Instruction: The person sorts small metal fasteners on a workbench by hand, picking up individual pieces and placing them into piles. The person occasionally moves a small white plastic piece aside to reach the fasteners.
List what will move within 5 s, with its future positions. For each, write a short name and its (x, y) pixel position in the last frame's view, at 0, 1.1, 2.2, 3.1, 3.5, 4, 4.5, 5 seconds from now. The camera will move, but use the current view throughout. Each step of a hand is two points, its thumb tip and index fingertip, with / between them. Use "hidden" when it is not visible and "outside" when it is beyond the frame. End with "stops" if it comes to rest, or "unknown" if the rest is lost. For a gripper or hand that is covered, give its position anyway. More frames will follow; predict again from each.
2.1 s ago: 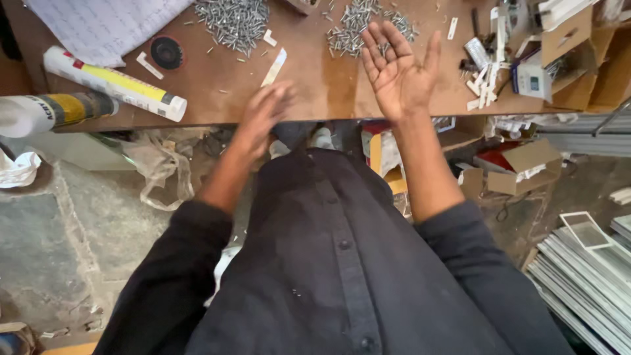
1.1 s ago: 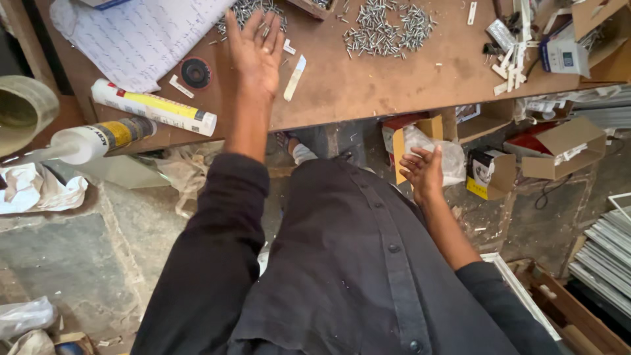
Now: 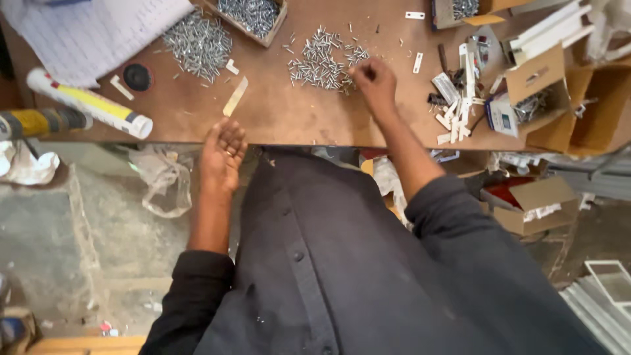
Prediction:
left hand: (214, 127)/(225, 120) (238, 158)/(240, 149) (242, 166)/(244, 158) (247, 167)/(247, 159) (250, 169)/(251, 161) (249, 168)/(249, 160) (252, 162)/(253, 154) (247, 169)/(247, 162)
right hand: (351, 68)/(356, 70) (360, 35)/(360, 39) (338, 46)/(341, 49) (334, 31)/(334, 29) unknown

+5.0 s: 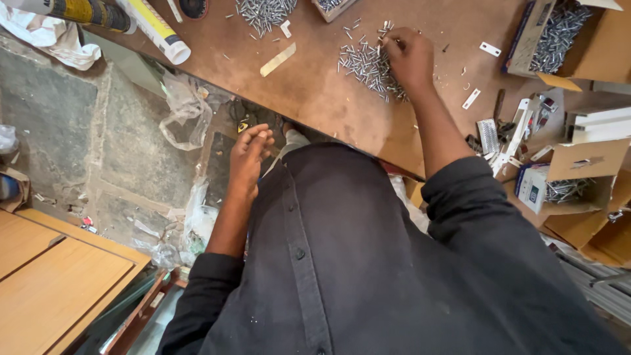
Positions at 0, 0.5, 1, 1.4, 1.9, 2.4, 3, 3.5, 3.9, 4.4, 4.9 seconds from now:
handful of silver screws: hidden (410, 54) (411, 55) (413, 56) (415, 57) hidden hidden hidden (376, 194) (386, 229) (417, 208)
left hand: (262, 134)/(266, 128) (263, 131)/(267, 124) (268, 135)/(271, 129) (272, 136)/(274, 130) (267, 138)/(269, 132) (279, 133)/(281, 128) (258, 100)/(262, 94) (243, 110)/(247, 104) (346, 80)/(352, 73) (344, 63)/(352, 55) (334, 47)/(337, 43)
right hand: (387, 36)/(387, 34) (433, 27)/(410, 29) (382, 44)/(384, 40) (370, 49)/(372, 44) (424, 38)/(414, 44) (371, 58)/(377, 50) (351, 77)/(362, 74) (373, 91)/(371, 100) (389, 176)/(380, 181) (394, 212)/(387, 217) (425, 192)/(416, 196)

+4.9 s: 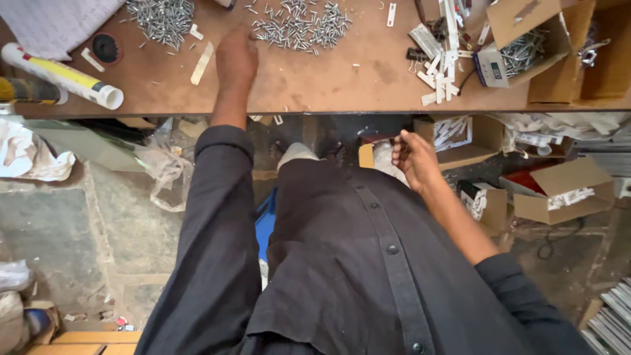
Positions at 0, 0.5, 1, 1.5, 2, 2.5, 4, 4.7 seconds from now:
handful of silver screws: (404, 151) (369, 127) (373, 138) (358, 123) (329, 119) (337, 132) (343, 140) (348, 144)
left hand: (253, 37)/(253, 31) (346, 113)/(344, 105) (273, 57)/(279, 44) (280, 56)/(282, 49) (296, 68)/(297, 57) (288, 51)/(287, 37) (295, 40)/(296, 35) (289, 30)/(293, 31)
right hand: (404, 132)/(398, 140) (377, 108)/(362, 116) (380, 121)/(368, 127) (366, 109)/(354, 114) (335, 100)/(326, 112) (340, 115)/(333, 124) (346, 123)/(340, 131) (350, 127)/(343, 135)

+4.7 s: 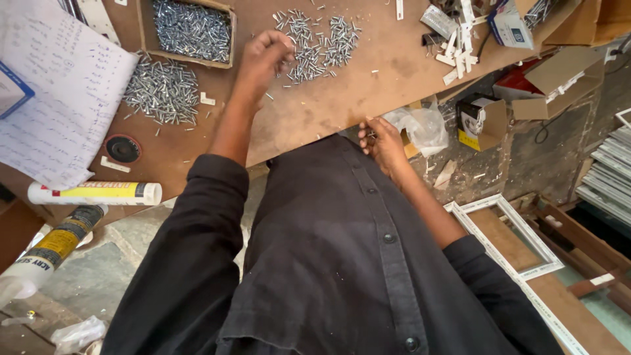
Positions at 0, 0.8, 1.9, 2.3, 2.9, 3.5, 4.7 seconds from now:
handful of silver screws: (372, 135) (377, 134) (454, 119) (458, 116) (461, 104) (421, 105) (399, 122)
left hand: (284, 46)/(286, 44) (291, 52)/(286, 47) (273, 35)/(270, 36) (262, 31)/(263, 31) (234, 39)/(234, 38) (269, 46)/(263, 48) (267, 40)/(256, 31)
right hand: (369, 119)/(364, 127) (374, 116)/(369, 124) (455, 101)/(448, 109) (461, 97)/(453, 105) (463, 84)/(455, 93) (419, 85)/(412, 95) (399, 105)/(393, 114)

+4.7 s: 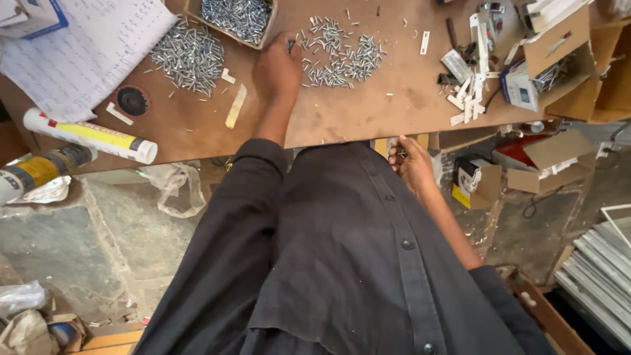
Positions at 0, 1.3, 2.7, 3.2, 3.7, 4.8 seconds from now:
handful of silver screws: (401, 153) (327, 110) hidden hidden hidden hidden
left hand: (298, 44)/(290, 34) (313, 92)/(329, 87) (246, 130)/(241, 118) (276, 182)/(268, 175) (284, 185)/(276, 178) (282, 196)/(273, 189)
right hand: (405, 137)/(397, 144) (342, 111)/(328, 102) (349, 51)/(352, 47) (333, 23)/(328, 17) outside (346, 29)/(343, 25)

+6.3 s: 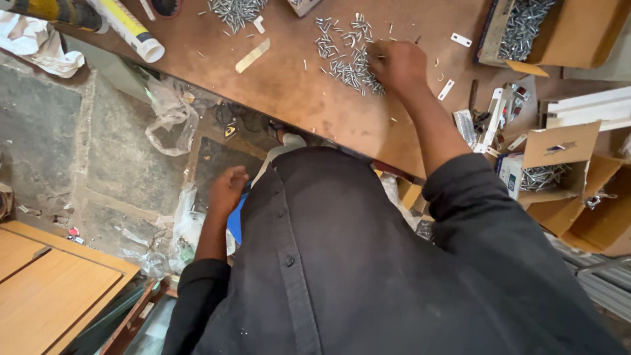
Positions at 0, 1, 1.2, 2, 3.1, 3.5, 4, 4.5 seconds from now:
small bunch of silver screws: hidden hidden (395, 51) hidden hidden (384, 74) (375, 78) (365, 82)
left hand: (245, 176)/(242, 168) (243, 196)/(239, 188) (240, 204)/(236, 197) (240, 192)/(237, 185) (197, 142)/(198, 133) (182, 129)/(183, 120) (180, 125)/(183, 116) (223, 106)/(230, 104)
right hand: (372, 56)/(372, 49) (367, 39)/(369, 41) (398, 34)/(394, 39) (362, 53)/(368, 52) (359, 61)/(370, 63) (389, 60)/(386, 63) (357, 62)/(364, 59) (386, 73)/(372, 65)

